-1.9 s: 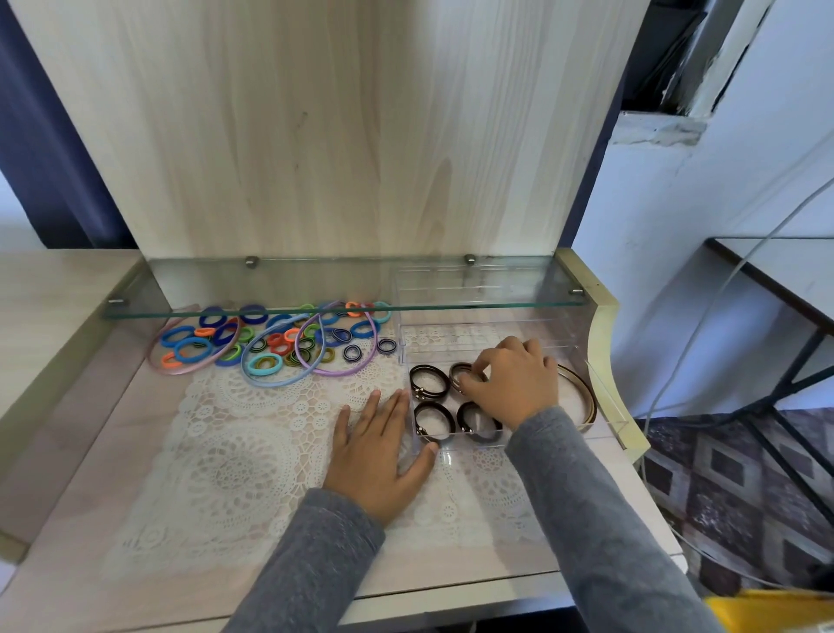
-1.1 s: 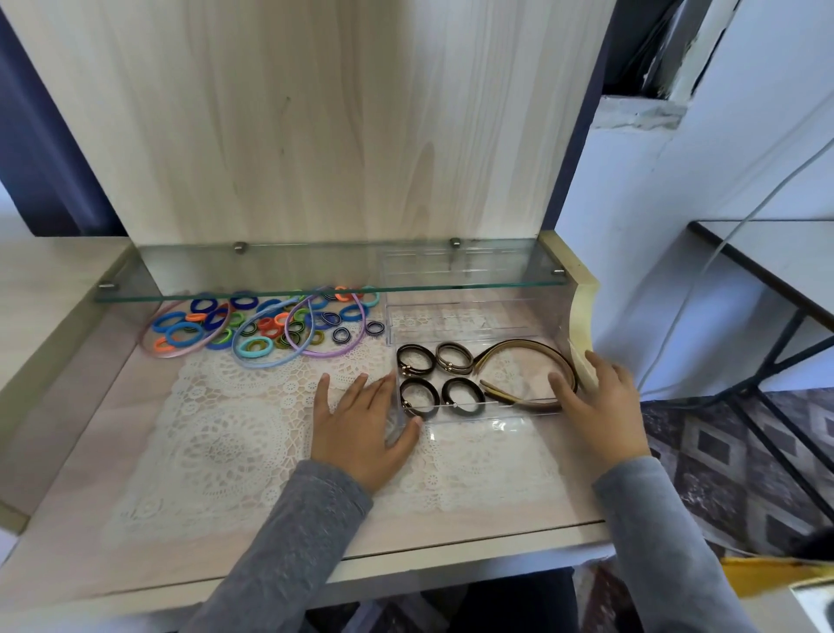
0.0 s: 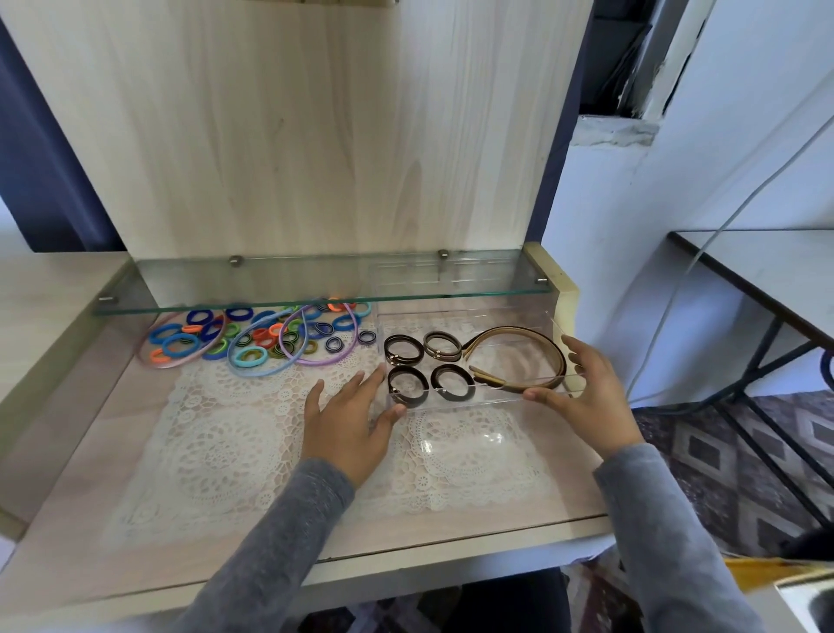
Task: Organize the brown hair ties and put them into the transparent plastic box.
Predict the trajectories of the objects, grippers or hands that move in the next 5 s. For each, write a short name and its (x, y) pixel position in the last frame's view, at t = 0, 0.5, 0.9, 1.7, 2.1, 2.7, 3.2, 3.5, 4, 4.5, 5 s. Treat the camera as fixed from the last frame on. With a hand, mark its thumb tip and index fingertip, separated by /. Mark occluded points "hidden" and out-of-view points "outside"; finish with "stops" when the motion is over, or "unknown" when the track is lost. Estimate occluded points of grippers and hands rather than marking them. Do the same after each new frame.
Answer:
clear plastic tray of brown hair ties: (474, 363) (471, 352) (469, 332) (457, 304) stops
second clear plastic tray: (456, 329) (456, 329) (456, 329) (456, 329) (456, 329) (453, 331) (458, 345) (458, 348) (461, 364) (466, 375) (469, 378)
left hand: (400, 400)/(381, 358) (398, 381)/(378, 345) (398, 358)/(379, 329) (393, 332)/(371, 335) (390, 328)/(376, 330) (399, 359)/(374, 313) (387, 347)/(374, 318) (388, 352)/(373, 330) (386, 373)/(377, 349) (385, 394)/(378, 369) (386, 400)/(379, 374)
right hand: (522, 395)/(559, 335) (520, 382)/(558, 324) (512, 354)/(554, 308) (496, 324)/(539, 306) (483, 333)/(519, 305) (450, 354)/(463, 327) (472, 362)/(469, 355) (506, 342)/(521, 332) (521, 364)/(541, 340) (528, 385)/(550, 359) (531, 387)/(553, 362)

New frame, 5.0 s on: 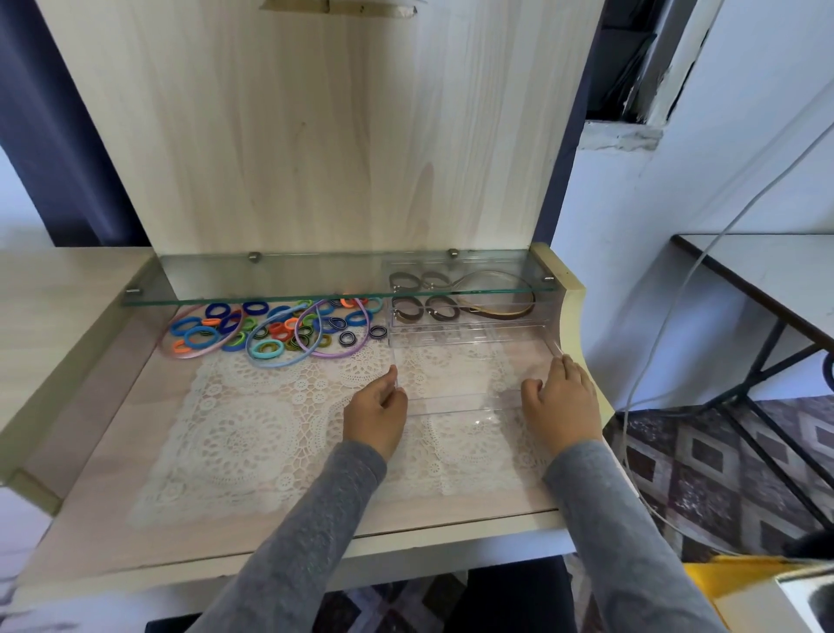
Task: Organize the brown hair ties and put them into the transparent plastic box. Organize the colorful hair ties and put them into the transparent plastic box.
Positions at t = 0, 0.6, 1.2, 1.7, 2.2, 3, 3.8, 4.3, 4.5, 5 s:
light blue headband: (283, 335) (283, 335) (283, 335) (283, 335) (271, 369) (219, 355) (181, 373) (186, 375) (187, 375) (140, 387)
purple headband: (332, 328) (332, 328) (332, 328) (332, 328) (338, 345) (312, 352) (217, 360) (206, 370) (200, 373) (157, 384)
left hand: (398, 391)/(391, 367) (406, 386)/(401, 365) (289, 379)/(276, 350) (265, 384)/(264, 358) (270, 413)/(271, 413) (214, 370)/(233, 361) (182, 336)/(194, 328) (185, 340)/(204, 341) (185, 335)/(206, 339) (146, 351)/(160, 338)
right hand: (538, 381)/(559, 358) (545, 381)/(564, 359) (362, 360)/(369, 327) (331, 381)/(337, 352) (339, 388)/(339, 387) (327, 371)/(317, 367) (210, 338)/(209, 326) (200, 348)/(200, 334) (195, 340)/(191, 340) (215, 366)/(205, 351)

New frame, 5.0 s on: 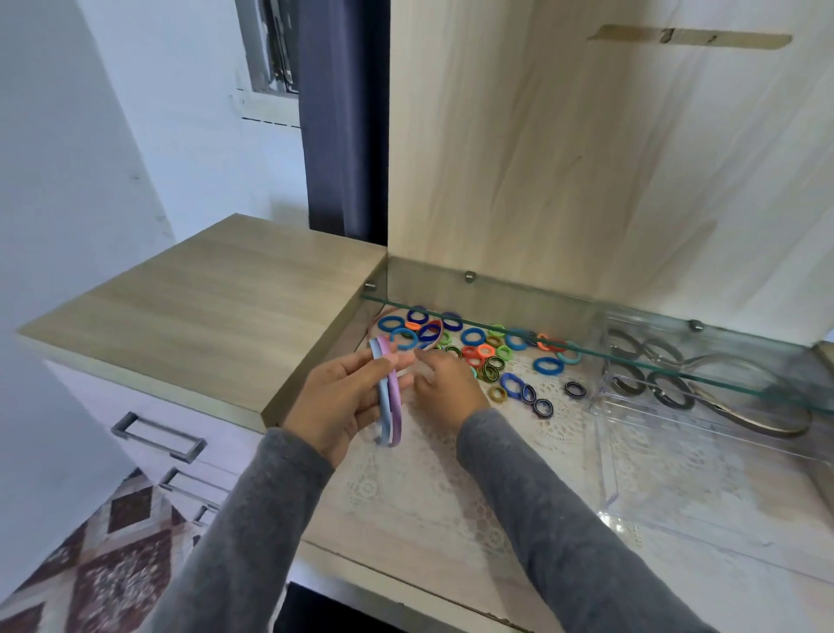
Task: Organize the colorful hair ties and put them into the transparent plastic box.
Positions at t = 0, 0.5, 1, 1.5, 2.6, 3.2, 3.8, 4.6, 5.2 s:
light blue headband: (383, 392) (345, 387) (347, 381) (371, 380) (391, 379) (426, 392) (522, 391) (706, 450) (707, 478)
purple headband: (394, 392) (358, 385) (359, 380) (382, 379) (401, 379) (439, 396) (534, 403) (717, 453) (717, 485)
pink headband: (404, 335) (390, 346) (407, 327) (401, 379) (409, 378) (448, 389) (529, 399) (692, 451) (694, 483)
left hand: (395, 358)/(407, 349) (367, 352)/(372, 338) (363, 348)/(366, 337) (380, 350)/(387, 342) (364, 327)/(405, 341) (427, 372)/(426, 364) (498, 372)/(513, 370) (659, 399)/(659, 393) (661, 435)/(668, 419)
right hand: (417, 376)/(408, 357) (393, 367)/(389, 351) (424, 338)/(419, 331) (386, 345)/(382, 341) (377, 364)/(392, 324) (421, 349)/(431, 320) (561, 351)/(561, 337) (762, 463)/(794, 460) (747, 482)/(752, 466)

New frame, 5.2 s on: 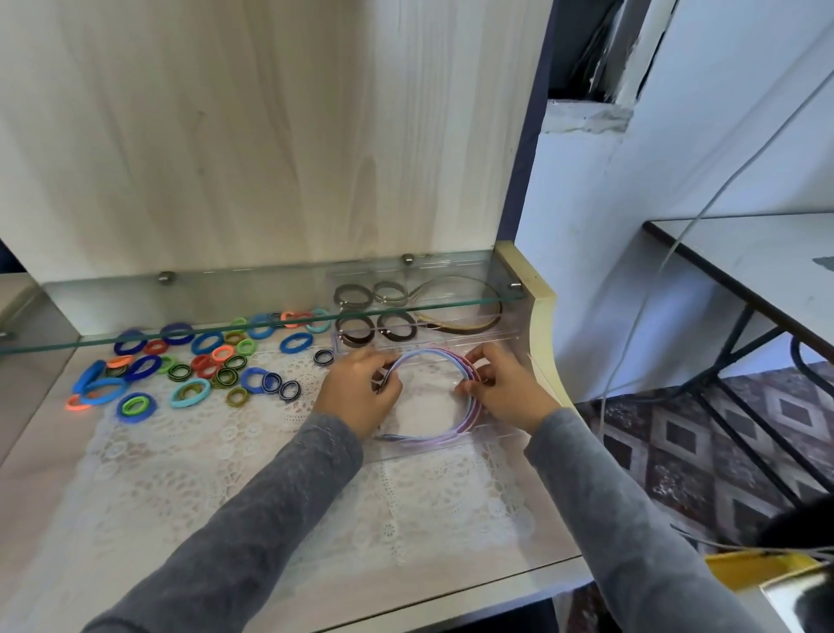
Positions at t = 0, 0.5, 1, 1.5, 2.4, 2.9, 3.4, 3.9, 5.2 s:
left hand: (393, 371)/(398, 353) (394, 376)/(397, 363) (399, 375)/(402, 369) (410, 430)/(419, 412) (407, 430)/(409, 426) (398, 430)/(404, 425) (394, 427)/(410, 425) (388, 422)/(405, 432) (387, 410)/(397, 380)
right hand: (464, 381)/(464, 366) (465, 382)/(460, 371) (472, 388)/(459, 366) (468, 386)/(456, 376) (468, 383)/(456, 376) (471, 385)/(455, 376) (450, 427)/(454, 380) stops

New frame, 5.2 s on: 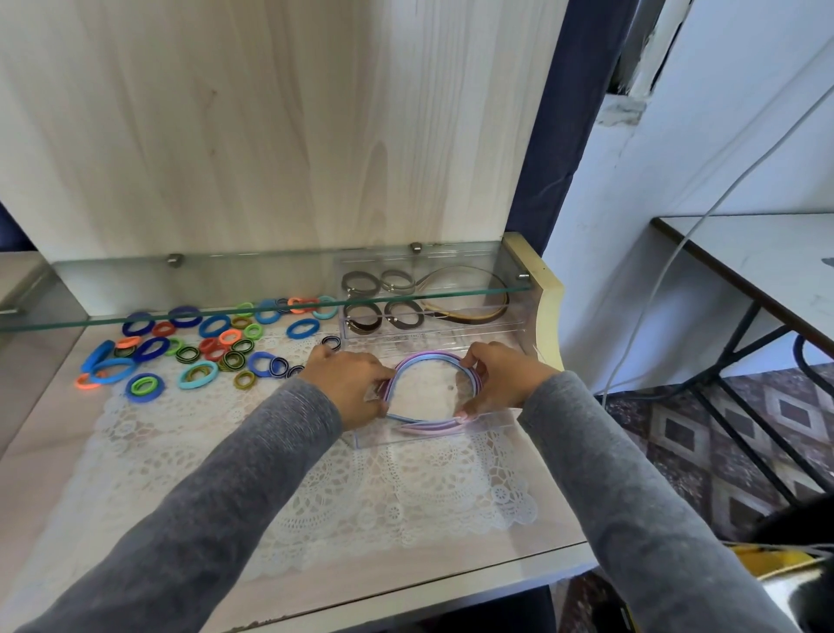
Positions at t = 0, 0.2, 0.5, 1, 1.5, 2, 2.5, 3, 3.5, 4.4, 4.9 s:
light blue headband: (431, 390) (432, 390) (433, 391) (432, 391) (431, 392) (431, 392) (475, 386) (483, 385) stops
purple headband: (434, 392) (435, 391) (435, 392) (435, 392) (434, 393) (433, 393) (477, 387) (486, 386) stops
pink headband: (438, 394) (439, 394) (439, 395) (439, 395) (438, 396) (437, 395) (481, 388) (489, 388) stops
small dark striped hair tie: (279, 367) (279, 367) (279, 367) (279, 367) (279, 367) (279, 367) (279, 367) (279, 367) (275, 371) (267, 380) (227, 418)
left hand: (393, 396)/(403, 367) (398, 407)/(400, 365) (394, 399)/(403, 368) (403, 402)/(399, 367) (403, 405)/(398, 370) (390, 377)/(384, 348) (388, 379)/(383, 349) (386, 376)/(385, 350) (283, 382)/(287, 364) (263, 399)/(260, 392) (217, 431)/(225, 427)
right hand: (454, 416)/(459, 367) (456, 415)/(460, 366) (469, 375)/(465, 362) (464, 363)/(463, 351) (474, 369)/(462, 362) (437, 361)/(436, 355) (493, 357)/(491, 363) (491, 355)/(491, 361) (375, 356)/(369, 340) (294, 396)/(295, 391) (295, 391)/(290, 386)

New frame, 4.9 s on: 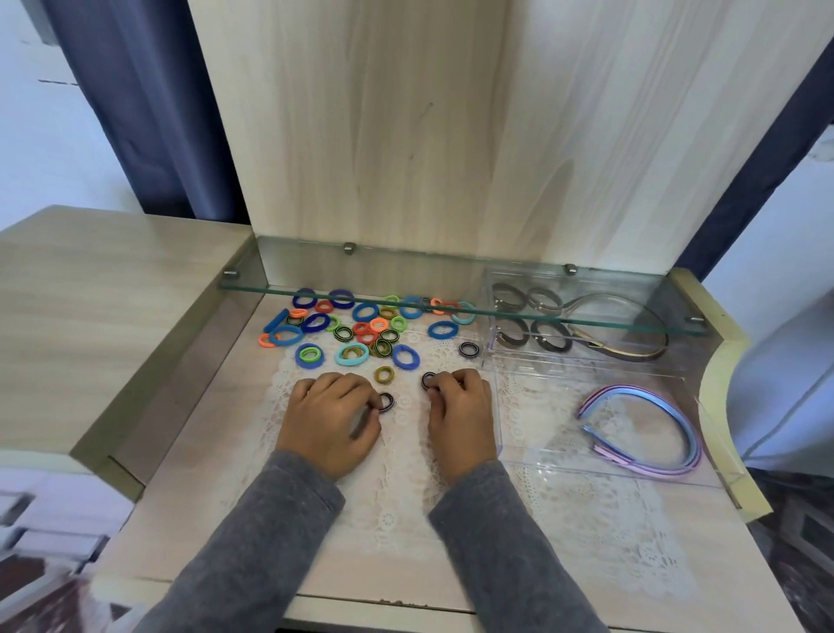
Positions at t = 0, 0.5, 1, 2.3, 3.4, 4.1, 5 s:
small dark striped hair tie: (430, 381) (393, 393) (379, 398) (380, 398) (380, 398) (380, 399) (392, 414)
small olive hair tie: (383, 375) (384, 374) (367, 381) (383, 393) (379, 394) (382, 397) (393, 410)
small dark striped hair tie: (469, 350) (469, 350) (469, 350) (438, 364) (380, 388) (384, 393) (395, 405)
left hand: (372, 411)/(375, 408) (356, 389)/(377, 376) (363, 387)/(360, 385) (371, 400)/(376, 395) (346, 396)/(352, 355) stops
right hand: (435, 389)/(430, 383) (406, 399)/(397, 396) (404, 405)/(392, 403) (432, 382)/(433, 352) (393, 392)/(388, 391) (384, 409)/(387, 403) (390, 414)/(385, 401)

